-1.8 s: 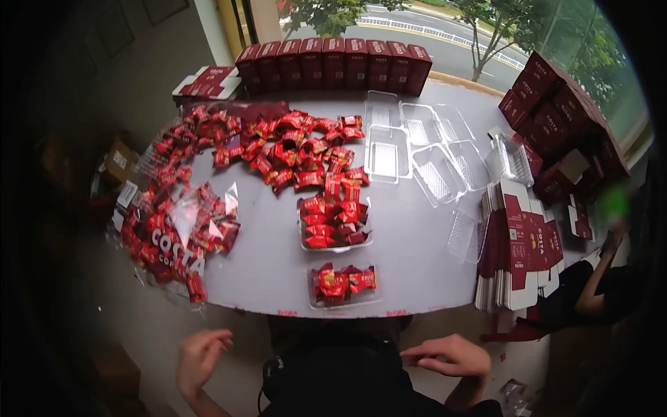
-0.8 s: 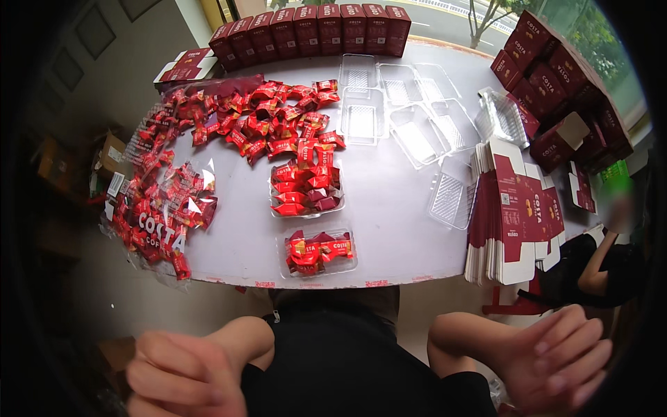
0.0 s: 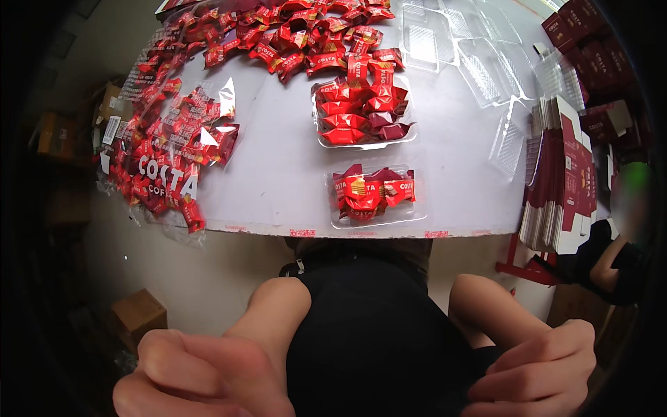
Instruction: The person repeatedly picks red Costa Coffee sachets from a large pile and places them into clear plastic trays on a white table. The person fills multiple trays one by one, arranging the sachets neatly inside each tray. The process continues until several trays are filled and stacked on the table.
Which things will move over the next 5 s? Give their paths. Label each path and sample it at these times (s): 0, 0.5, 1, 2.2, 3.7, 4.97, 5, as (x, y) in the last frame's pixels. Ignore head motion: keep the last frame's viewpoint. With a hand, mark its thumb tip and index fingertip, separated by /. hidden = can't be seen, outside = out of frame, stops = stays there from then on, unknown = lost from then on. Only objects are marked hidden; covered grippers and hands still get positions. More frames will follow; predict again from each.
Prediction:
clear plastic tray: (375, 195) (375, 195) (375, 195) (380, 203) (373, 204) (363, 205) (363, 205)
red coffee sachet: (399, 190) (399, 190) (399, 190) (429, 206) (372, 193) (366, 191) (367, 188)
right hand: outside outside/(521, 415) unknown

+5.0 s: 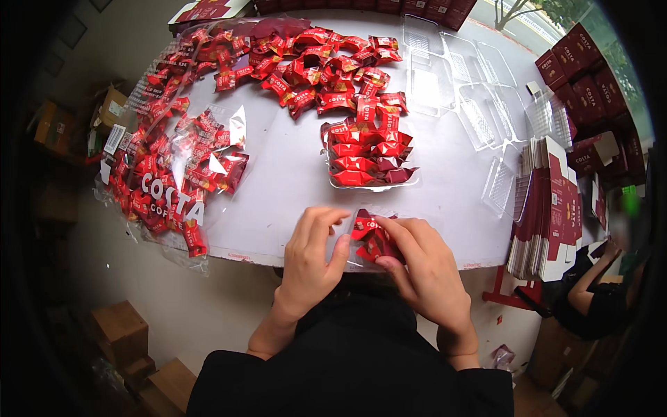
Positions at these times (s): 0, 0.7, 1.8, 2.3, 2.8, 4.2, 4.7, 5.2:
clear plastic tray: (367, 242) (369, 242) (389, 251) stops
red coffee sachet: (372, 227) (374, 240) (395, 249) (382, 252) (383, 255) hidden hidden hidden
left hand: (344, 240)/(346, 216) (344, 242)/(347, 209) (377, 272)/(384, 237) (376, 277)/(381, 253) (375, 276)/(372, 252) (378, 287)/(372, 263) (380, 280)/(372, 262) (382, 282)/(374, 265)
right hand: (375, 260)/(382, 225) (368, 268)/(372, 233) (421, 253)/(418, 231) (397, 246)/(393, 230) (390, 253)/(386, 228) (385, 230)/(367, 214) (302, 70)/(320, 57) (295, 84)/(313, 80)

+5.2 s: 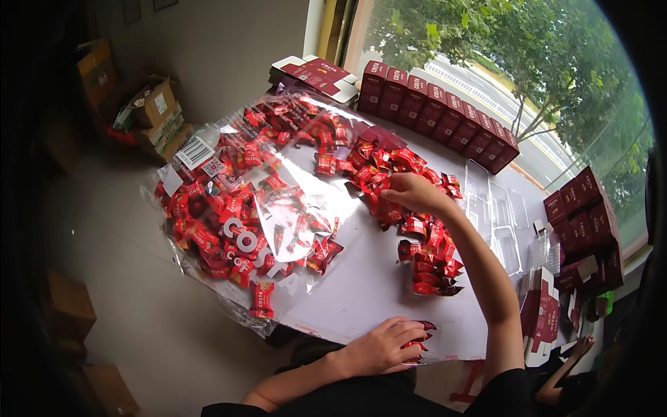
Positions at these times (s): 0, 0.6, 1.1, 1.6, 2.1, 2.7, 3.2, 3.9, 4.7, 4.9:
bunch of red coffee sachets: (388, 193) (386, 192) (381, 192) (384, 193) (376, 173) (355, 175) (369, 172) (361, 168) (468, 327) (460, 328)
right hand: (381, 194)/(391, 193) (378, 190)/(389, 186) (374, 202)/(386, 189) (379, 203)/(396, 190) (373, 185)/(381, 173) (362, 187)/(359, 168) (375, 191)/(376, 164) (357, 182)/(368, 165) (449, 336)/(455, 317) (443, 329)/(444, 322)

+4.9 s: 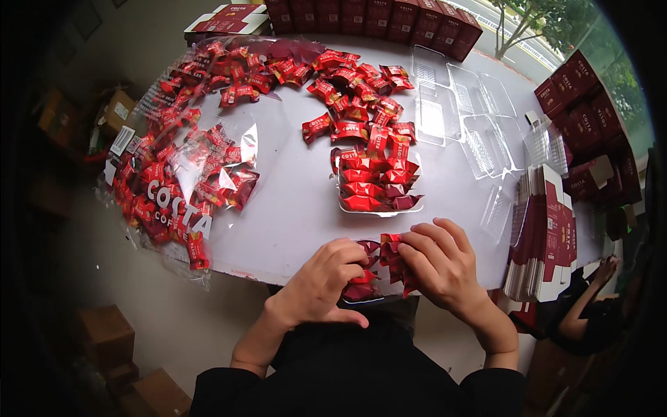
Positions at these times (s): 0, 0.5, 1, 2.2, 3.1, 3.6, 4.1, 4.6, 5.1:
clear plastic tray: (377, 273) (388, 262) (389, 260) (377, 266) (380, 219) (397, 220) (406, 217) (452, 221) (448, 222)
clear tray full of red sachets: (379, 188) (379, 188) (379, 188) (379, 188) (379, 188) (379, 188) (389, 154) (446, 164) (442, 163)
clear plastic tray: (437, 115) (437, 115) (437, 115) (437, 115) (441, 123) (359, 299) (280, 262) (338, 249) (340, 259)
bunch of red coffee sachets: (398, 261) (396, 259) (398, 259) (393, 261) (464, 217) stops
left hand: (371, 321)/(363, 273) (395, 282)/(389, 252) (389, 280)/(381, 250) (368, 291)/(370, 265) (355, 243)/(378, 221) (334, 346)/(310, 251) (286, 295)/(260, 247) (336, 291)/(326, 221) (337, 292)/(330, 225)
right hand: (408, 258)/(406, 248) (400, 260)/(396, 241) (398, 274)/(393, 239) (377, 305)/(378, 265) (431, 113)/(440, 124) (384, 323)/(370, 316) (366, 218)/(371, 170) (426, 191)/(431, 163) (330, 126)/(343, 103)

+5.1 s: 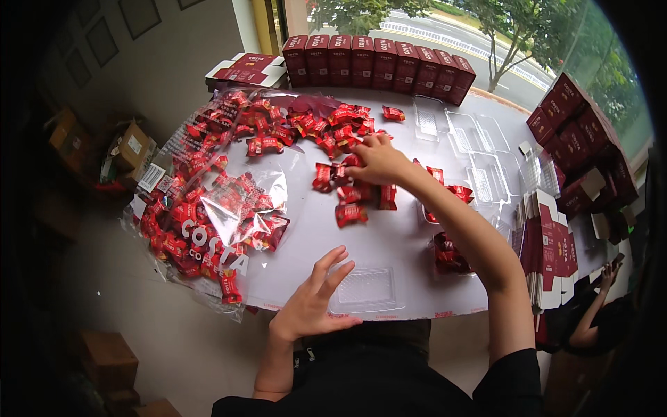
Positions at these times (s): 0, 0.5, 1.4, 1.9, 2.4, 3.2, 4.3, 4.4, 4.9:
clear plastic tray: (364, 290) (367, 298) (371, 321) (369, 321) (372, 319) (363, 298) (361, 297) (362, 298) (368, 296)
bunch of red coffee sachets: (352, 208) (352, 208) (339, 244) (330, 233) (333, 220) (323, 191) (354, 294) stops
left hand: (360, 321)/(356, 261) (362, 326)/(367, 273) (358, 339)/(369, 302) (360, 336)/(371, 298) (362, 336)/(374, 297) (361, 325)/(366, 277) (353, 291)/(354, 272) (352, 285)/(355, 272) (344, 279)/(351, 264)
right hand: (348, 174)/(358, 152) (355, 190)/(354, 171) (355, 254)/(342, 241) (344, 239)/(338, 215) (347, 227)/(347, 208) (334, 201)/(317, 174) (349, 303)/(339, 238) (347, 302)/(346, 245) (357, 300)/(362, 265)

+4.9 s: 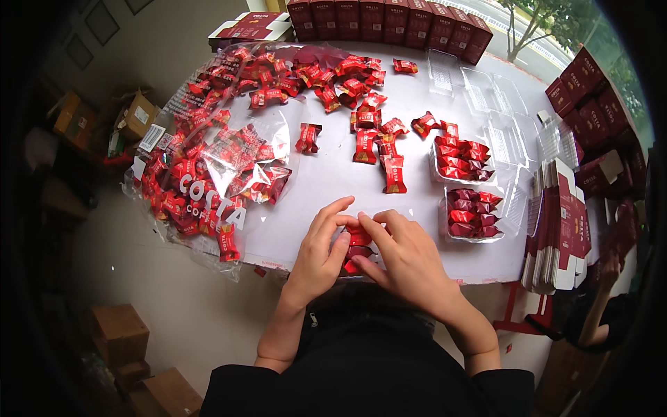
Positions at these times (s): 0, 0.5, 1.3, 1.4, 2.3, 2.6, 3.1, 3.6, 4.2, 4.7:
bunch of red coffee sachets: (394, 174) (394, 174) (394, 174) (394, 174) (391, 165) (388, 144) (369, 122) (359, 124) (362, 111) (402, 258)
left hand: (347, 236)/(356, 219) (350, 244)/(358, 212) (353, 247)/(355, 224) (353, 247)/(355, 224) (353, 255)/(360, 241) (358, 254)/(363, 242) (357, 256)/(364, 243) (355, 255)/(361, 242) (356, 255)/(362, 240) (359, 253)/(358, 229)
right hand: (360, 260)/(367, 220) (375, 254)/(383, 230) (375, 260)/(378, 239) (381, 261)/(384, 243) (391, 174)/(404, 167) (391, 139)/(407, 136) (383, 136)/(389, 120) (370, 133)/(370, 117) (372, 120)/(359, 93) (410, 274)/(375, 216)

